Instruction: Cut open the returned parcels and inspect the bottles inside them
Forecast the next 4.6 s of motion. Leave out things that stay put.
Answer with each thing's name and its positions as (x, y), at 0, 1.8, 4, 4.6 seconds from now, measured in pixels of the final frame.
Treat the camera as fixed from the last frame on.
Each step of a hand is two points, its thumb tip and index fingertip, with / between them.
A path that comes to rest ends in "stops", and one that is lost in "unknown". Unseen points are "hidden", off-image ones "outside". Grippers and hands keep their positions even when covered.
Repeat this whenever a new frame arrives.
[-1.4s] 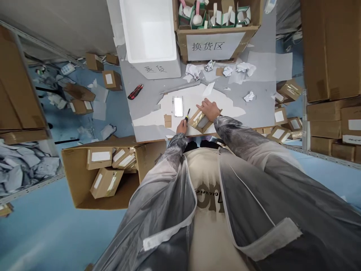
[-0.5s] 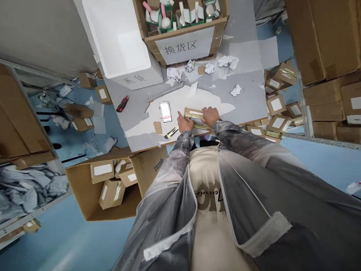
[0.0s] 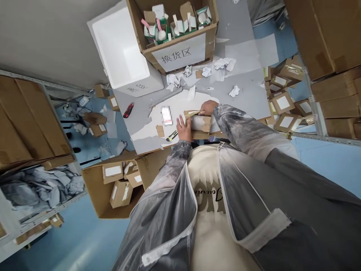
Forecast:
small taped cardboard parcel: (199, 124) (201, 122) (186, 141) (206, 109)
clear bubble wrap sheet: (199, 122) (185, 102) (164, 114) (164, 114)
bunch of colorful booklets: hidden (201, 126) (186, 131) (165, 134)
left hand: (191, 129)/(191, 117) (201, 135)/(201, 135) (190, 132)/(189, 129) (167, 133)/(167, 133)
right hand: (199, 115)/(204, 114) (200, 109)/(200, 109) (189, 129)/(190, 118) (218, 110)/(219, 113)

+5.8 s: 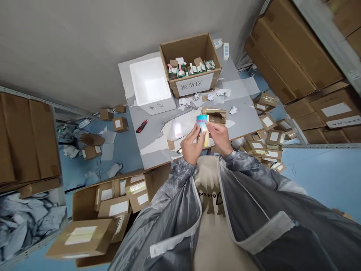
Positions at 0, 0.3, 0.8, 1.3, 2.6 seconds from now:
bunch of colorful booklets: (202, 129) (196, 131) (186, 134) (190, 135) (216, 73)
left hand: (205, 133)/(201, 125) (200, 136)/(195, 127) (185, 136)/(189, 145) (180, 141)/(188, 139) (213, 61)/(212, 70)
right hand: (205, 122)/(204, 130) (198, 128)/(196, 132) (183, 133)/(182, 120) (195, 127)/(183, 126) (230, 46)/(214, 61)

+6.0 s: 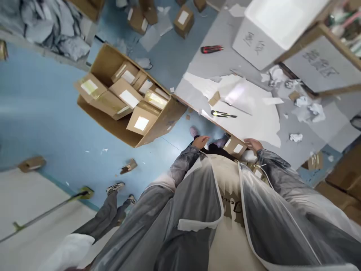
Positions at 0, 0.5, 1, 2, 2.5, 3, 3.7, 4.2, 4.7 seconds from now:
yellow and black utility knife: (223, 114) (223, 114) (223, 114) (223, 114) (223, 114) (223, 114) (223, 110) (273, 130) (274, 132)
larger cardboard parcel with white label: (142, 120) (130, 118) (128, 116) (307, 123) (272, 132) (272, 129) (267, 129) (271, 131) (271, 131)
left hand: (214, 136)/(212, 133) (118, 122)/(126, 122) (132, 125)/(130, 129) (273, 107)/(262, 102) (256, 120)/(246, 115) (249, 123)/(246, 122) (221, 114)/(220, 111) (268, 132)/(268, 126) (268, 132)/(268, 127)
right hand: (246, 140)/(243, 141) (164, 116)/(161, 114) (149, 112)/(150, 110) unknown

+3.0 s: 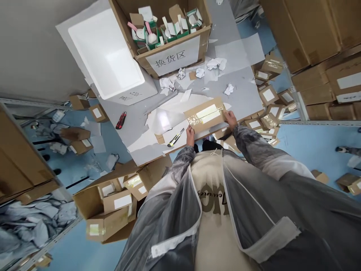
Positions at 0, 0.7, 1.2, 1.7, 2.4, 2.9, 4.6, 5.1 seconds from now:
yellow and black utility knife: (176, 138) (173, 137) (209, 113) (212, 111) (211, 111) (211, 113) (187, 128) (170, 136)
larger cardboard parcel with white label: (206, 116) (206, 116) (208, 117) (208, 117) (209, 117) (208, 117) (204, 116) (198, 114)
left hand: (194, 125)/(194, 124) (177, 139)/(174, 139) (209, 117)/(206, 113) (210, 116)/(207, 111) (209, 116)/(208, 111) (207, 117)/(208, 113) (190, 131)/(186, 125) (175, 135)/(169, 131)

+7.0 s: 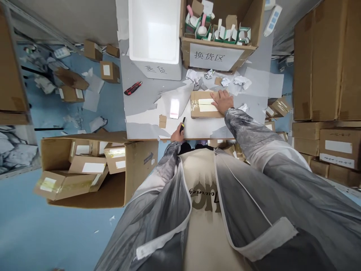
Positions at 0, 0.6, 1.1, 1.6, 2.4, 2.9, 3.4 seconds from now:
yellow and black utility knife: (182, 126) hidden hidden (194, 128) (194, 128) (194, 128) hidden
left hand: (186, 130)/(182, 122) (195, 112)/(186, 105) (212, 116)/(209, 108) (202, 120)/(197, 121) (195, 109)/(194, 99) (195, 107)/(192, 109) (200, 115)/(201, 99)
right hand: (209, 103)/(212, 94) (211, 112)/(211, 100) (212, 107)/(212, 97) (213, 107)/(214, 98) (222, 110)/(227, 100) unknown

